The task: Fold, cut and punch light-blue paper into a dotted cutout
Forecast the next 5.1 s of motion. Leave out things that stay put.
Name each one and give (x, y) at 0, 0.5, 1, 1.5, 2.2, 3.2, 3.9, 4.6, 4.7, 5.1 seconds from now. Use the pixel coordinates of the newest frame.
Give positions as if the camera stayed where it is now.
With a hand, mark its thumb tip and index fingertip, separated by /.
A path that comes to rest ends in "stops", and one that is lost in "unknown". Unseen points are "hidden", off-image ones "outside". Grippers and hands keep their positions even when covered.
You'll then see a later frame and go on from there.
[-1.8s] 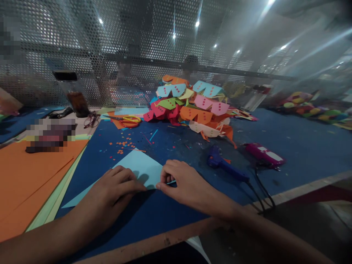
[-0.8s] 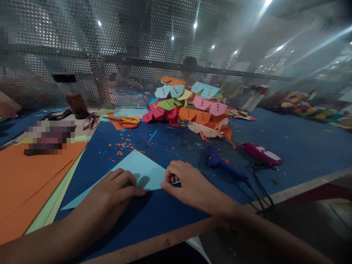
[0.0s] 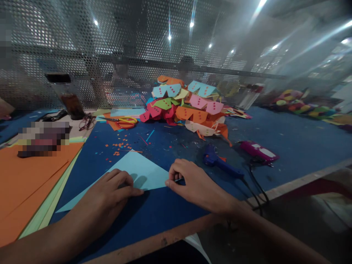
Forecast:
light-blue folded paper triangle: (134, 172) (134, 172) (134, 173) (134, 173) (133, 171) (134, 172) (135, 172) (139, 169) (140, 169) (142, 170)
left hand: (129, 189)/(145, 193) (128, 189)/(144, 194) (127, 189)/(144, 194) (127, 189)/(144, 194) (128, 188)/(143, 193) (128, 189)/(144, 193) (129, 190)/(143, 192) (130, 186)/(129, 191) (130, 186)/(128, 192) (130, 184)/(126, 188)
right hand: (169, 181)/(172, 183) (174, 178)/(178, 180) (180, 178)/(180, 178) (176, 176)/(171, 176) (150, 187)/(149, 186) (180, 181)/(176, 180) (187, 173)/(179, 173) (154, 186)/(156, 184) (153, 187)/(156, 184) (155, 184)/(158, 184)

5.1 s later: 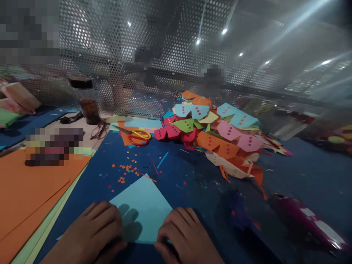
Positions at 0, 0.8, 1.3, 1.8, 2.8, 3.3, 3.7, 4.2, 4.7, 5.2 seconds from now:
light-blue folded paper triangle: (144, 211) (147, 200) (149, 196) (149, 196) (148, 192) stops
left hand: (126, 235)/(121, 241) (126, 223)/(124, 228) (127, 212)/(123, 218) (126, 210)/(119, 214) (120, 206)/(113, 211) (123, 210)/(115, 214) (129, 211)/(131, 213) (131, 208)/(133, 212) (130, 210)/(134, 213) (128, 208)/(127, 212)
right hand: (157, 236)/(161, 238) (159, 226)/(160, 231) (156, 221)/(158, 222) (157, 219)/(159, 222) (162, 213)/(162, 216) (156, 215)/(160, 216) (155, 214)/(159, 216) stops

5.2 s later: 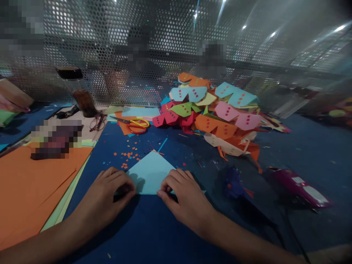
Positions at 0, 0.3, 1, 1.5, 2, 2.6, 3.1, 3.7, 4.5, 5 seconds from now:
left hand: (134, 189)/(133, 192) (130, 189)/(130, 191) (121, 187)/(121, 189) (115, 188)/(114, 188) (107, 188)/(107, 192) (129, 192)/(129, 195) (134, 188)/(131, 195) (135, 188)/(130, 195) (134, 187)/(128, 194) (134, 187)/(133, 192)
right hand: (159, 191)/(163, 193) (159, 191)/(163, 193) (159, 191)/(163, 193) (160, 191)/(163, 194) (160, 191)/(163, 194) (160, 190)/(163, 194) (150, 195)/(154, 195) (144, 190)/(148, 191) (154, 192)/(149, 191) (161, 193)/(153, 191)

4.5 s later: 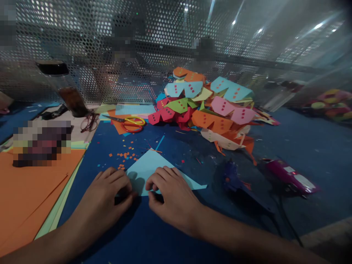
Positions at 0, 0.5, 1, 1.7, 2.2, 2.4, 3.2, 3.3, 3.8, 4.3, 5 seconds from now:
left hand: (133, 189)/(127, 196) (133, 188)/(131, 194) (129, 193)/(142, 199) (123, 196)/(134, 201) (113, 197)/(124, 201) (106, 197)/(118, 202) (94, 195)/(102, 206) (93, 195)/(100, 207) (87, 195)/(94, 207) (84, 194)/(90, 201) (97, 202)/(110, 207)
right hand: (153, 192)/(149, 191) (161, 192)/(152, 191) stops

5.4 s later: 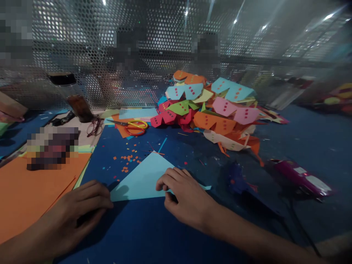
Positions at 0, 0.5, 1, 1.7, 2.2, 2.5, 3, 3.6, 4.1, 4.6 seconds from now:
right hand: (171, 194)/(159, 191) (190, 194)/(175, 189) (178, 201)/(174, 196) (171, 192)/(174, 194) (168, 203)/(166, 198) (168, 199)/(168, 199) (167, 200)/(169, 202) (168, 197)/(171, 200) (170, 196)/(174, 197) (172, 194)/(175, 196)

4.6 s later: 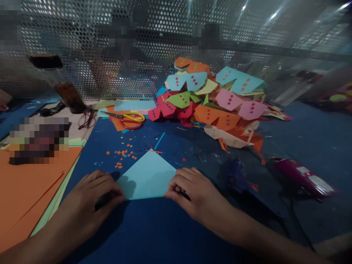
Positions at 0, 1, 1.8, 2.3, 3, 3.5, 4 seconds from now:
left hand: (123, 192)/(122, 199) (121, 194)/(118, 198) (116, 192)/(114, 196) (117, 192)/(115, 196) (113, 195)/(112, 194) (114, 195)/(115, 197) (110, 198)/(122, 199)
right hand: (168, 192)/(171, 194) (169, 192)/(174, 195) (175, 193)/(182, 196) (176, 192)/(183, 195) (183, 194)/(188, 197) (188, 193)/(193, 198) (190, 193)/(196, 198)

